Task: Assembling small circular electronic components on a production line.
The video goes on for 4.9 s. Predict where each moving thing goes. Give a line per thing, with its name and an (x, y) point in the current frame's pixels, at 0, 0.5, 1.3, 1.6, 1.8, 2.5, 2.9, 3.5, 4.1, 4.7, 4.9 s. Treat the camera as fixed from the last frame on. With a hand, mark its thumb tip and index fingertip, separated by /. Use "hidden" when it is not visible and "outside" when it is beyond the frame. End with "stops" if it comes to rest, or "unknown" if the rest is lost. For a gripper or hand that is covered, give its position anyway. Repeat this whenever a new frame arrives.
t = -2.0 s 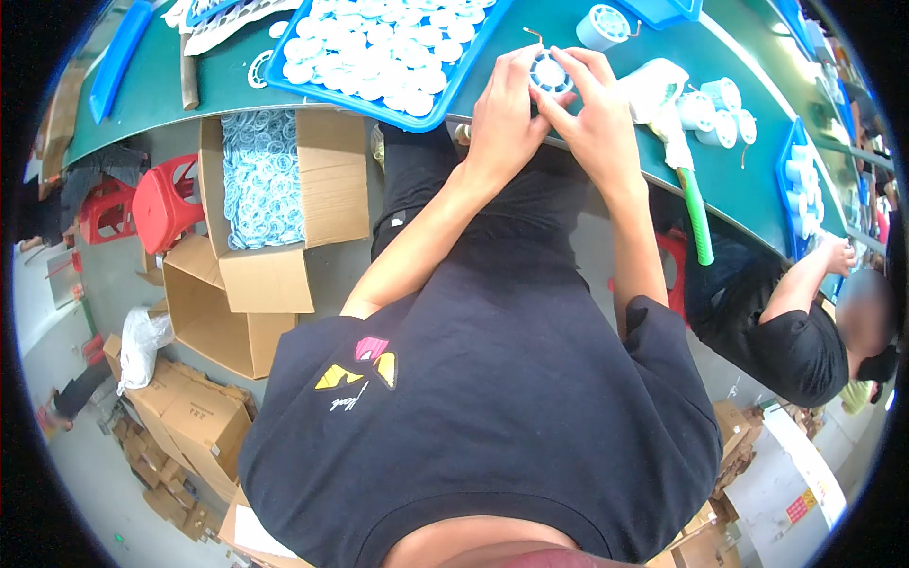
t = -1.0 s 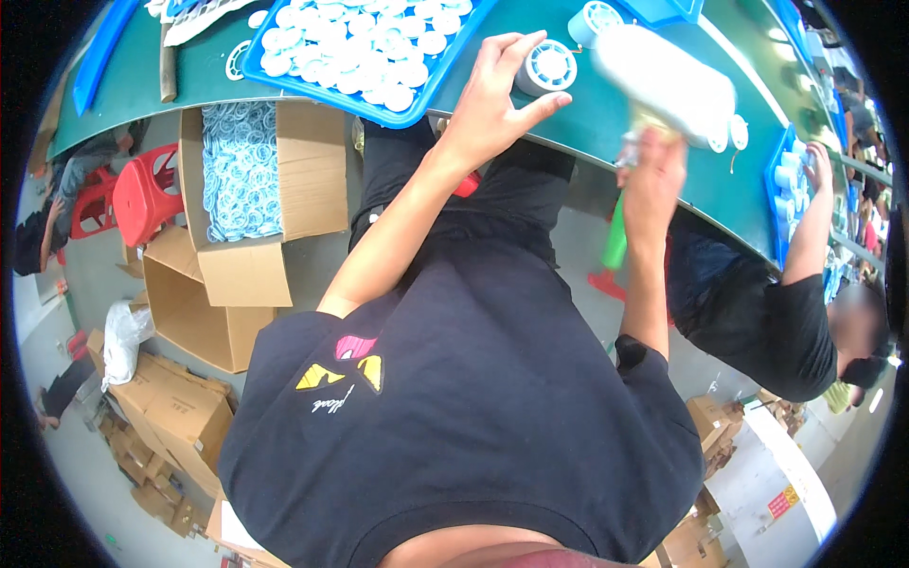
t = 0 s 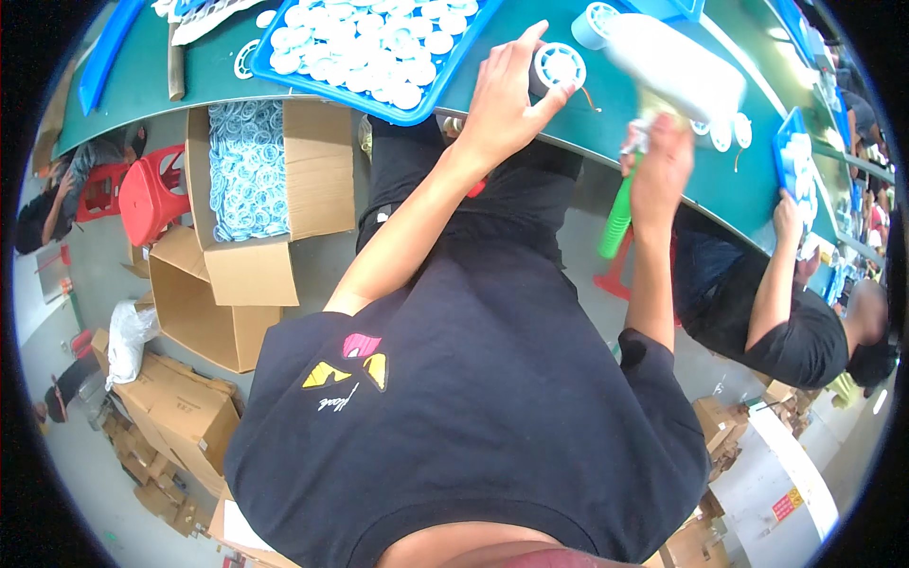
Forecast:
white wrapped mallet with green handle: (660, 108) (684, 80) (629, 73) (655, 106) (597, 142) (678, 144) (670, 144) stops
pale blue cylindrical component with wire: (557, 68) (552, 68) (558, 70) (583, 73) (624, 99) (681, 107) stops
pale blue cylindrical component with wire: (594, 26) (594, 26) (594, 26) (594, 26) (594, 26) (532, 58) (534, 60) (532, 63) (537, 59) stops
pale blue spoked plastic ring: hidden hidden hidden hidden hidden hidden hidden hidden (567, 7) (582, 37) (582, 37)
left hand: (568, 91)/(535, 25) (566, 96)/(525, 23) (561, 94)/(527, 26) (585, 97)/(560, 51) (499, 44)/(500, 31) (548, 79)/(535, 32) (552, 88)/(528, 28) (553, 92)/(528, 26) (550, 83)/(537, 30) stops
right hand: (666, 109)/(648, 109) (678, 74)/(662, 71) (624, 76)/(620, 73) (622, 126)/(641, 84) (580, 161)/(593, 120) (640, 123)/(647, 99) (538, 23)/(534, 32) outside (547, 11)/(567, 4) (409, 54)/(408, 44) (419, 62)/(412, 52)

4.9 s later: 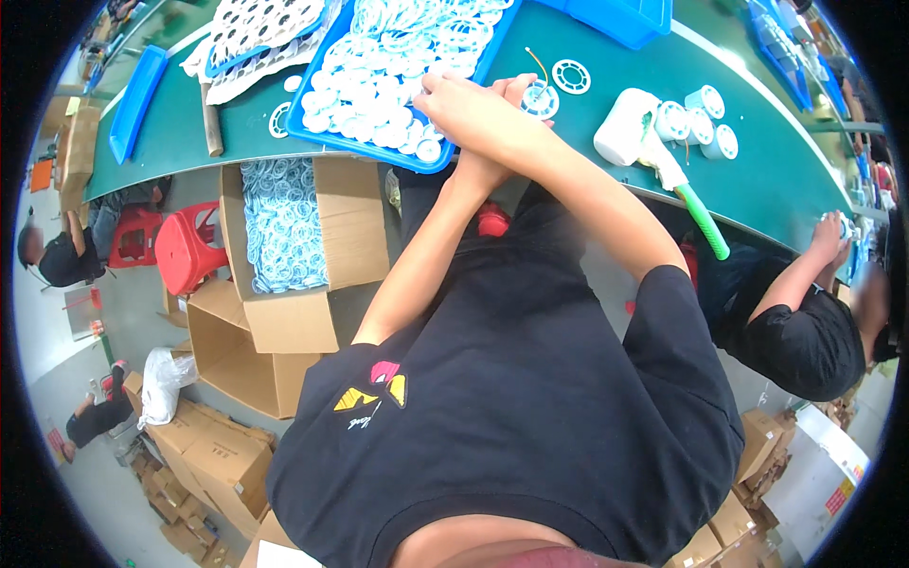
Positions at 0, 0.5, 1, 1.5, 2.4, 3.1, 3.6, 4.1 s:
pale blue spoked plastic ring: (571, 75) (571, 75) (571, 75) (571, 75) (581, 62) (538, 103) stops
small white plastic disc: hidden hidden (437, 76) (535, 100) (537, 104) (542, 105) stops
right hand: (435, 117)/(428, 108) (437, 110)/(426, 102) (456, 85)/(446, 67) (544, 91)/(542, 83) (563, 82)/(582, 48) (524, 121)/(553, 87) (544, 125)/(573, 95) (653, 166)/(669, 168)

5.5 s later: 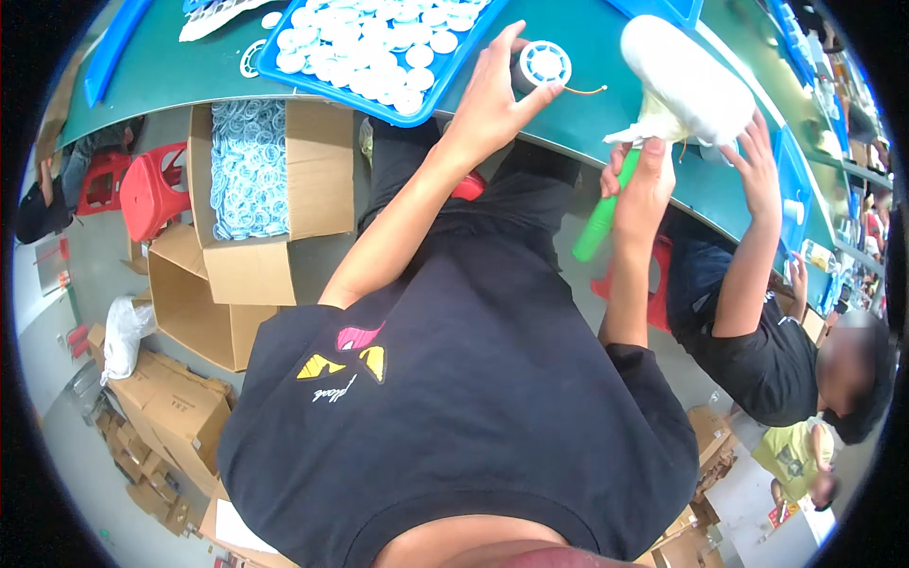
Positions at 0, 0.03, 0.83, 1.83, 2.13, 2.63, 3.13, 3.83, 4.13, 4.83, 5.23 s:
white wrapped mallet with green handle: (662, 116) (658, 116) (650, 94) (618, 74) (552, 102) (647, 115) (659, 108) stops
pale blue cylindrical component with wire: (541, 65) (538, 65) (536, 62) (549, 69) (591, 76) (683, 79) (683, 79) hidden hidden hidden hidden
pale blue spoked plastic ring: (545, 64) (543, 62) (543, 60) (555, 69) (588, 79) (674, 97) hidden hidden hidden hidden hidden
small white plastic disc: (545, 64) (543, 62) (543, 60) (555, 69) (588, 79) hidden hidden hidden hidden hidden hidden
left hand: (560, 90)/(521, 27) (558, 90)/(518, 26) (557, 88)/(504, 21) (550, 83)/(512, 27) (471, 44)/(482, 19) (530, 74)/(525, 54) (535, 89)/(533, 66) (537, 123)/(540, 95) (535, 125)/(537, 96) (539, 120)/(539, 94) (539, 98)/(535, 78)
right hand: (651, 132)/(618, 139) (638, 128)/(607, 137) (650, 115)/(620, 129) (613, 94)/(598, 112) (553, 132)/(570, 134) (643, 132)/(660, 136) (668, 28)/(680, 20) outside outside outside unknown

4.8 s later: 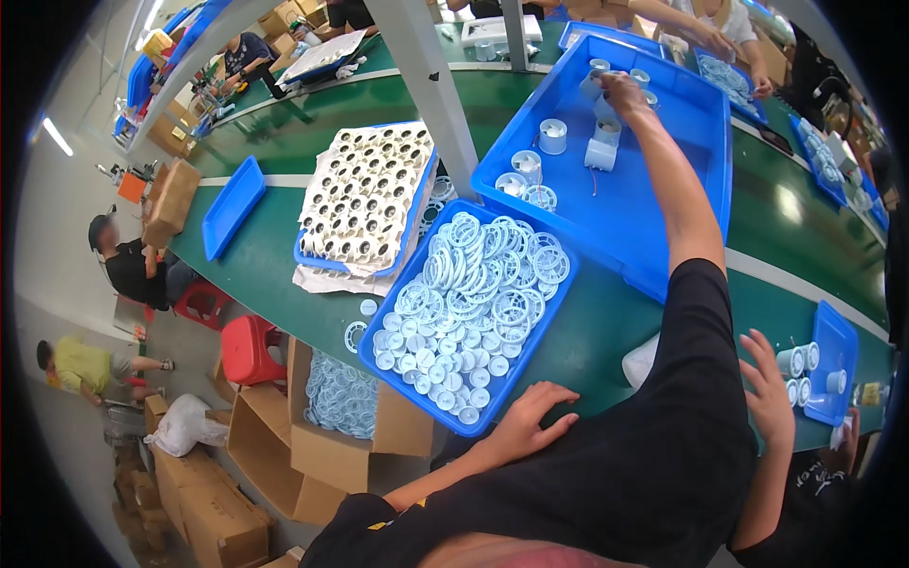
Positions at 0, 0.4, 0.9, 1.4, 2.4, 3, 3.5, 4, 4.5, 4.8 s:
bunch of pale blue wired components: (602, 102) (634, 87) (589, 361) (608, 378) (585, 358) stops
pale blue cylindrical component with wire: hidden hidden hidden hidden (563, 403) (577, 388) (567, 394) stops
small white plastic disc: hidden hidden hidden hidden hidden (498, 357) (565, 381) (570, 389) stops
pale blue spoked plastic ring: hidden hidden hidden hidden hidden hidden hidden hidden (527, 294) (572, 390)
left hand: (572, 419)/(575, 397) (571, 407)/(571, 388) (612, 375)/(607, 320) (629, 372)/(629, 330) (571, 421)/(568, 380) (575, 411)/(571, 374) (576, 412)/(562, 372) (575, 410)/(561, 371) (580, 415)/(567, 373) (574, 414)/(559, 380)
right hand: (607, 93)/(600, 84) (657, 80)/(652, 64) (598, 332)/(590, 313) (625, 387)/(631, 373) (574, 385)/(579, 378) (502, 357)/(501, 341) (562, 380)/(565, 365) (550, 374)/(560, 353) (522, 302)/(524, 283) (553, 401)/(573, 365)

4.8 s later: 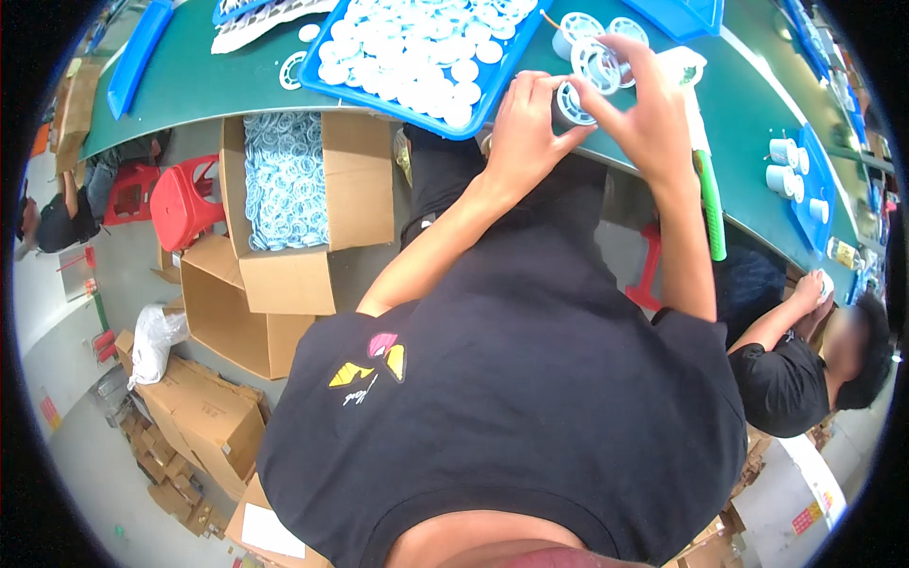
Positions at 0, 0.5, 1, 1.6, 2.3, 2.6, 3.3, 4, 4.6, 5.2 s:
white wrapped mallet with green handle: (695, 121) (695, 121) (695, 121) (695, 121) (705, 160) (727, 165) (724, 160) (718, 136) (656, 162) (712, 149)
pale blue cylindrical component with wire: (574, 104) (589, 103) (587, 109) (589, 111) (677, 123) (690, 124) (683, 129) (673, 127) (685, 126) (726, 94)
pale blue cylindrical component with wire: (613, 64) (613, 64) (613, 64) (613, 64) (613, 64) (613, 64) (613, 64) (613, 64) (613, 64) (583, 88)
small white plastic disc: (579, 98) (585, 101) (584, 106) (584, 103) (635, 111) (655, 116) (658, 124) (663, 122) (666, 123) hidden
pale blue spoked plastic ring: (596, 65) (588, 99) (584, 106) (584, 104) (644, 116) (655, 116) (658, 124) (663, 122) (666, 123) hidden
left hand: (582, 129)/(561, 82) (579, 121)/(559, 92) (581, 121)/(559, 93) (593, 127)/(567, 85) (647, 140)/(654, 93) (653, 142)/(661, 97) (661, 156)/(651, 87) (662, 149)/(646, 77) (599, 92)/(587, 48) (590, 113)/(574, 42)
right hand: (574, 80)/(595, 37) (567, 105)/(601, 78) (564, 111)/(599, 88) (578, 109)/(603, 92) (715, 170)/(702, 170) (715, 174)/(706, 176) (722, 163)/(708, 163) (737, 129)/(704, 137) (639, 180)/(654, 156) (674, 136)/(679, 127)

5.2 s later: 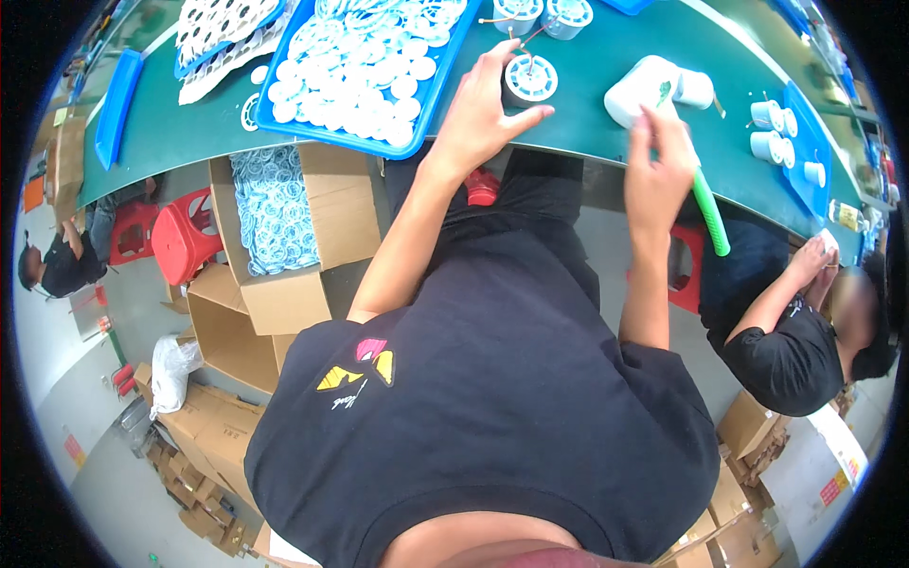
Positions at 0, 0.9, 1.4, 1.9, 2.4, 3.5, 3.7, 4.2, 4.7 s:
pale blue cylindrical component with wire: (530, 81) (512, 116) (522, 96) (517, 91) (528, 95) (519, 88) (515, 91) (521, 90) (522, 90)
small white plastic disc: hidden (426, 64) (480, 55) (519, 89) (530, 92) (519, 85) (517, 87) (525, 85) (525, 86)
pale blue spoked plastic ring: hidden hidden hidden hidden hidden (565, 104) (555, 84) (522, 87) (525, 86)
left hand: (542, 106)/(513, 35) (536, 124)/(522, 69) (539, 114)/(513, 64) (525, 112)/(517, 67) (538, 121)/(514, 65) (534, 119)/(502, 54) (531, 121)/(498, 51) (527, 117)/(500, 55) (532, 116)/(507, 58)
right hand: (635, 116)/(640, 105) (429, 63)/(425, 45) (484, 61)/(479, 48) (524, 118)/(516, 73) (437, 27)/(436, 7) (553, 115)/(580, 86) (544, 112)/(568, 67) (519, 109)/(531, 63) (518, 111)/(533, 67)

